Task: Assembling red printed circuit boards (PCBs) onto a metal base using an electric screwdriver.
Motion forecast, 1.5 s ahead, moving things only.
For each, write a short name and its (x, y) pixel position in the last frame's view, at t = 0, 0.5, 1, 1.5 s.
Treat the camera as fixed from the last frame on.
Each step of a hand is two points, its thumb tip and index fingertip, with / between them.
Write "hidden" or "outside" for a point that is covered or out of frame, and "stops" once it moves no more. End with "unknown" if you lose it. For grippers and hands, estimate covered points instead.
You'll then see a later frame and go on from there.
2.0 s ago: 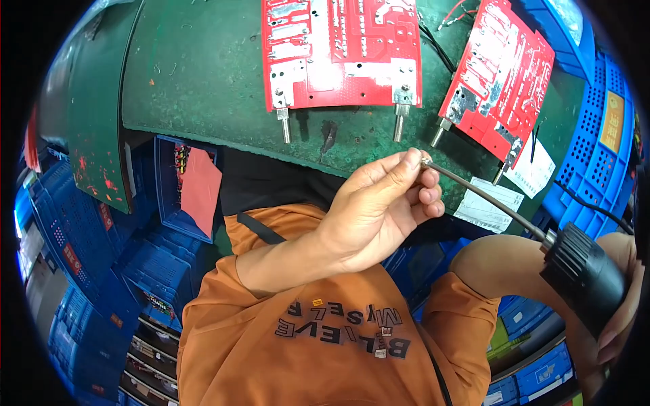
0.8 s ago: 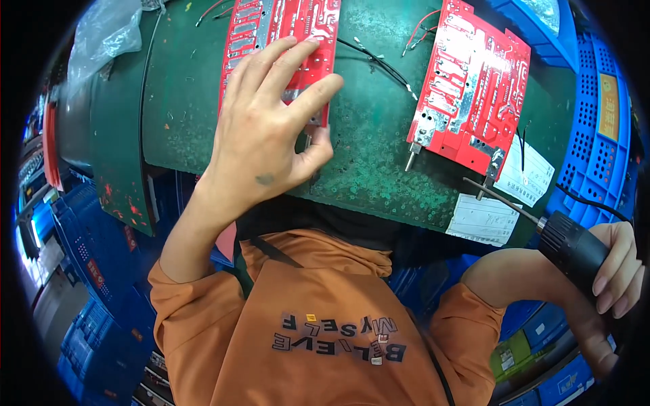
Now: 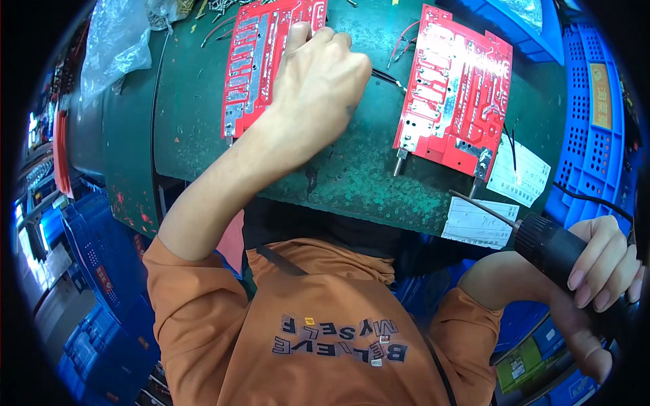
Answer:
black electric screwdriver: (557, 252) (552, 256) (550, 269) (549, 263)
left hand: (341, 75)/(343, 76) (366, 65)/(352, 66) (349, 68)/(351, 64) (370, 132)/(362, 101)

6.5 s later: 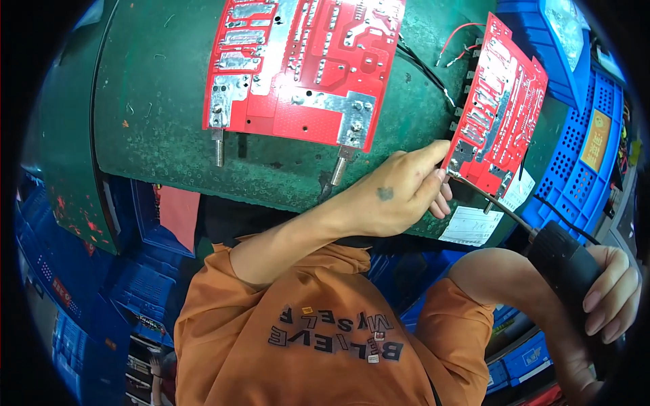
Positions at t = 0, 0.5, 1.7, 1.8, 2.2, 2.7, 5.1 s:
black electric screwdriver: (565, 267) (557, 276) (571, 277) (586, 295) (556, 307) (547, 306) hidden
left hand: (445, 171)/(465, 153) (447, 173)/(466, 160) (443, 168)/(461, 152) (437, 172)/(440, 140) outside outside (502, 221)/(507, 202)

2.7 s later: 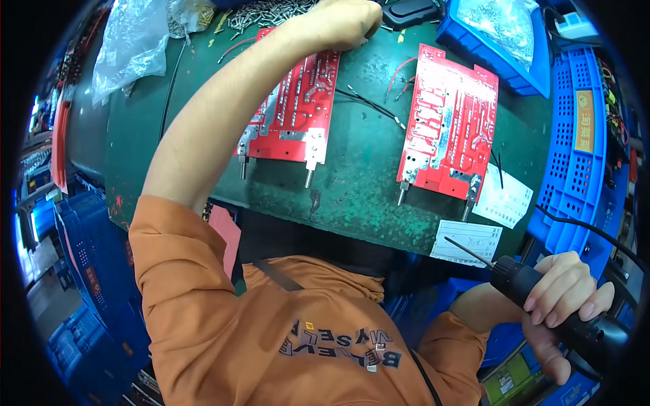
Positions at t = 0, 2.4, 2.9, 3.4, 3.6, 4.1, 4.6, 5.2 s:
black electric screwdriver: (528, 287) hidden hidden hidden (547, 245) (560, 265) (553, 250) (579, 266)
small silver screw: hidden hidden hidden hidden (470, 191) (472, 205) (469, 200) hidden
left hand: (362, 39)/(365, 33) (476, 221)/(488, 208) (450, 237)/(455, 214) (462, 200)/(470, 223) (463, 202)/(468, 224) (462, 205)/(468, 227) (463, 204)/(468, 227) (455, 210)/(457, 223)

